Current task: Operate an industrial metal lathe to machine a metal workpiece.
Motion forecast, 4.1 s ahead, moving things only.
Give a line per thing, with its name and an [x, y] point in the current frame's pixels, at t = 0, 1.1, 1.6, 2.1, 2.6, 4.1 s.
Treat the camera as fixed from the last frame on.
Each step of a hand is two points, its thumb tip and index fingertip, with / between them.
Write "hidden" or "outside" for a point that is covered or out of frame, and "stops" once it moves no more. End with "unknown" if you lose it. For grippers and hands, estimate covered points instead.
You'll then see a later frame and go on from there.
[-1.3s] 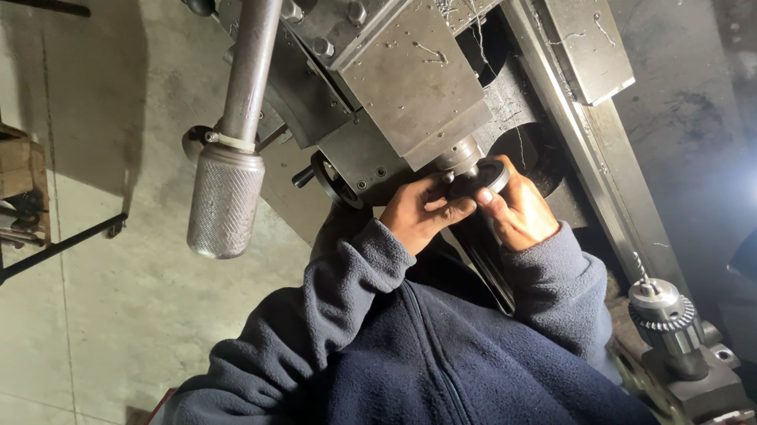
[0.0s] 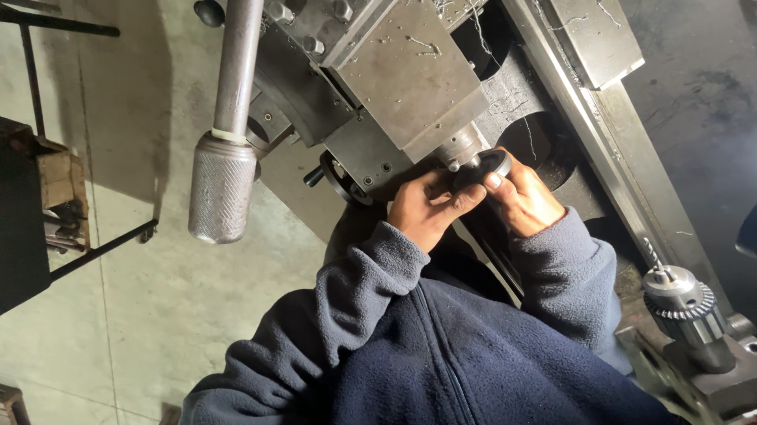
black compound slide handwheel: [481, 172] [430, 175] stops
steel cross-slide handwheel: hidden [198, 155] [198, 155] [198, 155] [198, 155] [202, 173]
left hand: [475, 193]/[473, 177] [49, 28]/[66, 27] outside [229, 36]/[215, 17] [261, 83]/[261, 106] [228, 199]/[249, 198]
right hand: [485, 176]/[475, 166] [483, 192]/[507, 151] [464, 268]/[499, 243] [404, 286]/[403, 274] [357, 263]/[358, 255] [247, 221]/[280, 199]

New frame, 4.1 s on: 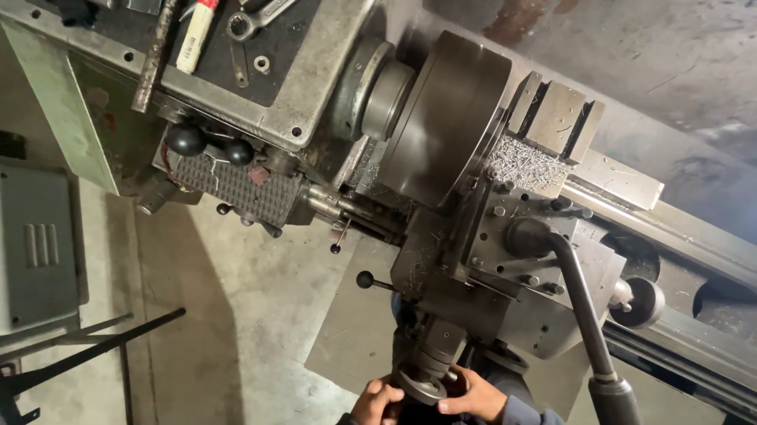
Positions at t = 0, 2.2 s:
right hand: [441, 405]/[432, 367] [470, 398]/[466, 385]

